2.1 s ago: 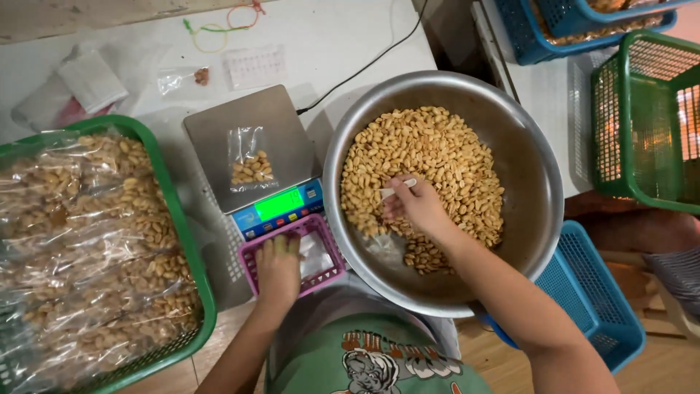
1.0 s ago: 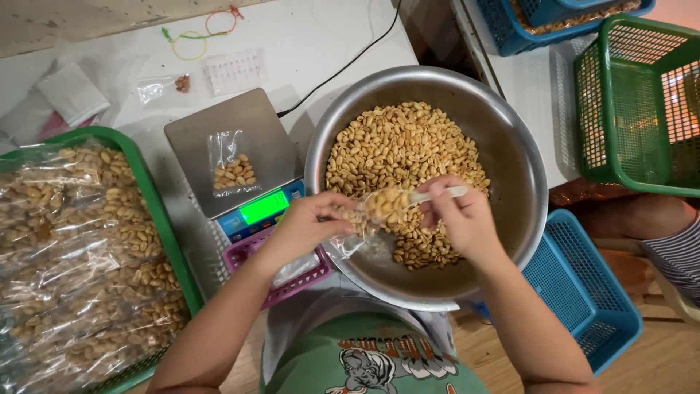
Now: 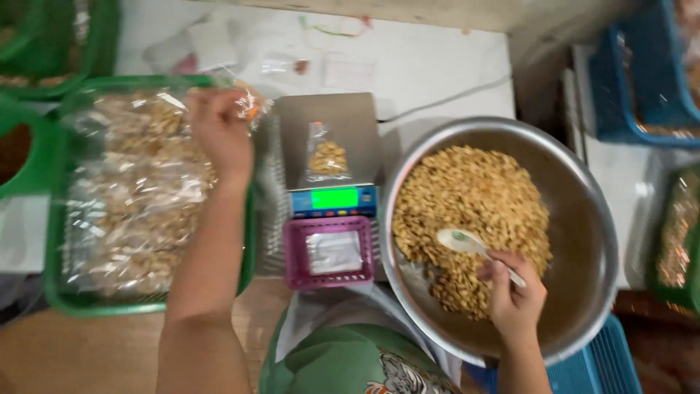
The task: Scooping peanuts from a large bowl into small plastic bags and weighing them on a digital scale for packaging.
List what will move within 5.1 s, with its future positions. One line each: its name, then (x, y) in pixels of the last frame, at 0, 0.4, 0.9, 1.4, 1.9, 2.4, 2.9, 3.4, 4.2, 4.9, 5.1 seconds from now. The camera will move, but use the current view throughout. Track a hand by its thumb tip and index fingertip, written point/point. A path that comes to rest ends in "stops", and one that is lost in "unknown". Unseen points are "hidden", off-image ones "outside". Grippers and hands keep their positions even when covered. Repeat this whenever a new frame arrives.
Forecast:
white plastic spoon: (477, 248) (455, 250) (441, 257) (441, 224) (466, 239) (465, 247) (495, 240) (444, 251) (461, 262) hidden hidden
small clear bag of peanuts: (243, 105) (77, 146) (110, 148) (110, 148) (110, 148) (110, 148) (110, 148) (110, 148) hidden hidden hidden
small clear bag of peanuts: (327, 155) (327, 155) (327, 155) (327, 155) (327, 155) (327, 155) (333, 139) (340, 116) (426, 226) (440, 257) (445, 261)
small clear bag of peanuts: hidden hidden hidden hidden (371, 229) (440, 255) (339, 159) (330, 157) stops
left hand: (226, 113)/(241, 92) (75, 158)/(61, 161) (295, 220)/(293, 196) (353, 249)/(353, 246) (384, 234)/(382, 216) (451, 273)/(454, 232) (343, 139)/(329, 144) (323, 118)/(293, 84) (436, 238)/(440, 205) (447, 250)/(453, 250) (455, 264)/(465, 254)
right hand: (499, 264)/(491, 255) (473, 258)/(467, 251) (453, 246)/(453, 250) (460, 214)/(448, 220) (499, 235)/(481, 234) (476, 264)/(465, 264) (515, 258)/(502, 251) (447, 253)/(446, 247) (470, 266)/(469, 255) (467, 282)/(457, 258) (473, 284)/(463, 257)

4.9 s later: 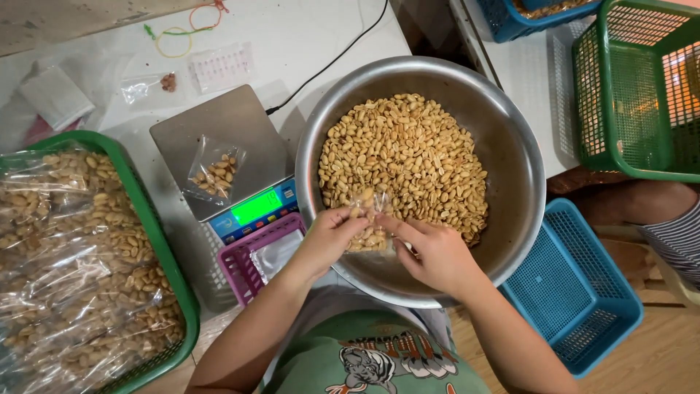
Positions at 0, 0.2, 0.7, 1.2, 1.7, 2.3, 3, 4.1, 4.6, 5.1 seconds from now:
white plastic spoon: hidden hidden hidden (406, 238) (405, 240) (393, 242) (383, 218) hidden hidden (371, 199)
small clear bag of peanuts: (370, 225) (376, 228) (377, 231) (369, 224) (375, 231) (217, 175) stops
small clear bag of peanuts: (215, 174) (215, 174) (215, 174) (215, 174) (215, 174) (157, 141) outside hidden hidden hidden
left hand: (366, 220)/(373, 217) (376, 232)/(386, 216) (360, 205)/(375, 215) (380, 216)/(380, 208) (386, 229)/(386, 226) (173, 146)/(170, 133) outside (279, 252)/(278, 256) (256, 259)/(250, 234) (265, 230)/(254, 230)
right hand: (396, 243)/(377, 224) (403, 242)/(382, 220) (405, 249)/(385, 226) (411, 236)/(395, 210) (411, 234)/(393, 203) (399, 238)/(393, 206) (393, 224)/(391, 220) (330, 167)/(336, 186) unknown

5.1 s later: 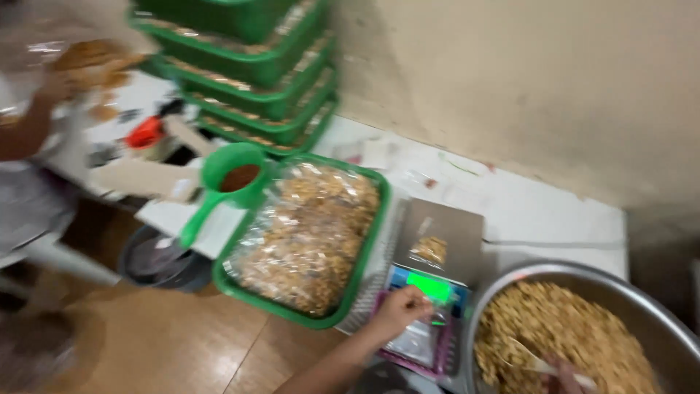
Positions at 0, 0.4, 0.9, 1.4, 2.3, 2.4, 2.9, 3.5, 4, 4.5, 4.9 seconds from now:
white plastic spoon: (538, 363) (554, 389) (604, 393) outside (534, 384) (546, 393) outside outside outside (531, 382) (537, 371)
small clear bag of peanuts: (431, 247) (431, 247) (431, 247) (431, 247) (519, 289) (526, 318) (539, 368) (543, 384) (522, 351) (454, 254) (454, 254)
small clear bag of peanuts: (435, 311) (463, 337) (500, 359) (524, 363) (436, 256) (436, 256) (436, 256) (436, 256) (436, 256) (458, 252) (482, 248)
left hand: (433, 308)/(425, 301) (462, 327)/(460, 324) (504, 344)/(501, 341) (555, 359)/(557, 358) (515, 278)/(513, 270) (528, 319)/(519, 294) (546, 373)/(556, 358) (552, 378)/(553, 381) (522, 330)/(533, 347) (433, 212)/(445, 207) (467, 245)/(468, 227)
right hand: (547, 348)/(532, 368) (585, 393)/(565, 393) outside/(624, 393) outside (541, 384)/(542, 384) (551, 390)/(554, 389) outside/(551, 375) outside/(554, 387) outside/(604, 385) (529, 381)/(531, 383) (550, 369)/(542, 369)

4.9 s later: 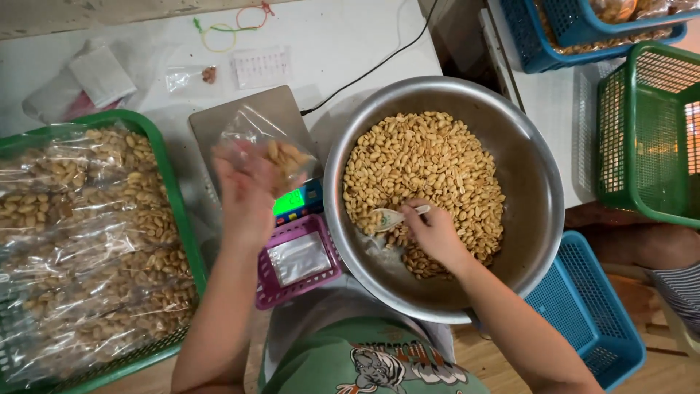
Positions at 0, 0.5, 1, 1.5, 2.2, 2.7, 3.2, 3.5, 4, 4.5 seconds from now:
white plastic spoon: (398, 217) (460, 210) (458, 216) (432, 231) (406, 228) (391, 202) (420, 211) (397, 221) (452, 201) (395, 233)
small clear bag of peanuts: (266, 165) (266, 165) (185, 161) (92, 156) hidden hidden hidden hidden hidden hidden
small clear bag of peanuts: (278, 151) (391, 231) (292, 176) (268, 176) (268, 176) (268, 176) (268, 176) (268, 176) (278, 165) (290, 149)
small clear bag of peanuts: hidden hidden hidden hidden hidden hidden (348, 234) (374, 240) (280, 176) hidden
left hand: (258, 161)/(245, 136) (388, 260)/(394, 208) (282, 157)/(288, 173) (52, 161)/(38, 165) (288, 240)/(293, 235) (288, 245)/(289, 250) (332, 235)/(333, 233) (383, 252)/(377, 212) (298, 171)/(297, 168) (280, 150)/(198, 123)
right hand: (406, 208)/(401, 211) (472, 216)/(464, 210) (466, 234)/(459, 229) (448, 246)/(442, 238) (412, 220)/(418, 225) (403, 192)/(394, 195) (444, 200)/(430, 203) (408, 227)/(398, 229) (467, 216)/(460, 210) (403, 237)/(399, 231)

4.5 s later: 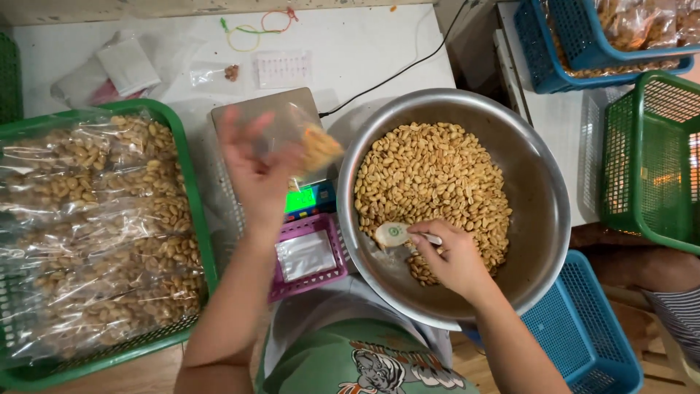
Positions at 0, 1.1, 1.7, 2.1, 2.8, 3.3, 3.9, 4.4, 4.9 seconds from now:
white plastic spoon: (406, 234) (442, 259) (439, 255) (399, 222) (394, 220) (441, 222) (419, 236) (409, 227) (406, 205)
small clear bag of peanuts: (311, 144) (405, 251) (388, 245) (278, 167) stops
small clear bag of peanuts: hidden (289, 170) (289, 170) (260, 125) (326, 190) (372, 242) (38, 187) hidden hidden
left hand: (302, 144)/(227, 112) (416, 228)/(415, 234) (396, 217)/(406, 229) (266, 139)/(259, 127) (333, 208)/(302, 168) (383, 262)/(373, 210) (69, 192)/(44, 181) (292, 233)/(294, 237) (306, 248)/(308, 252)
right hand: (414, 238)/(409, 233) (437, 254)/(425, 231) (445, 250)/(436, 233) (401, 228)/(397, 221) (412, 218)/(402, 212) (446, 246)/(441, 237) (432, 251)/(425, 238) (413, 222)/(417, 229) (413, 195)/(403, 200)

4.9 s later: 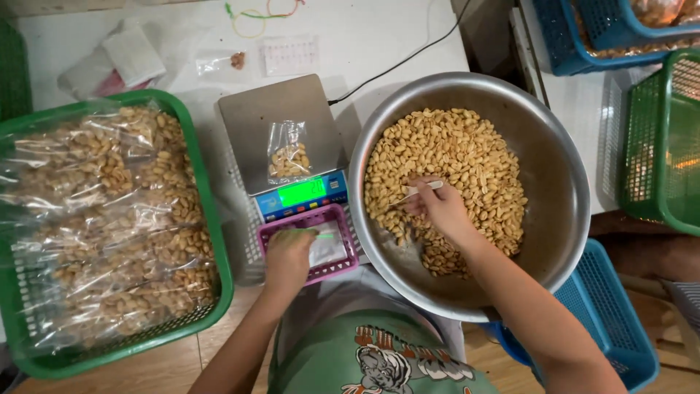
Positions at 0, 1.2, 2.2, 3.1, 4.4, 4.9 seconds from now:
white plastic spoon: (416, 192) (474, 190) (432, 243) (446, 238) (401, 208) (462, 212)
small clear bag of peanuts: (288, 155) hidden (395, 206) (326, 164) hidden (292, 165)
small clear bag of peanuts: (324, 235) (312, 167) (299, 163) hidden (329, 178) (405, 231)
left hand: (315, 235)/(317, 240) (321, 146)/(329, 167) (411, 205)/(414, 181) (331, 151)/(335, 156) (340, 195)/(307, 135) (414, 256)/(411, 200)
right hand: (423, 181)/(413, 186) (487, 206)/(476, 199) (437, 238)/(434, 228) (450, 236)/(440, 213) (423, 199)/(412, 198) (468, 237)/(458, 223)

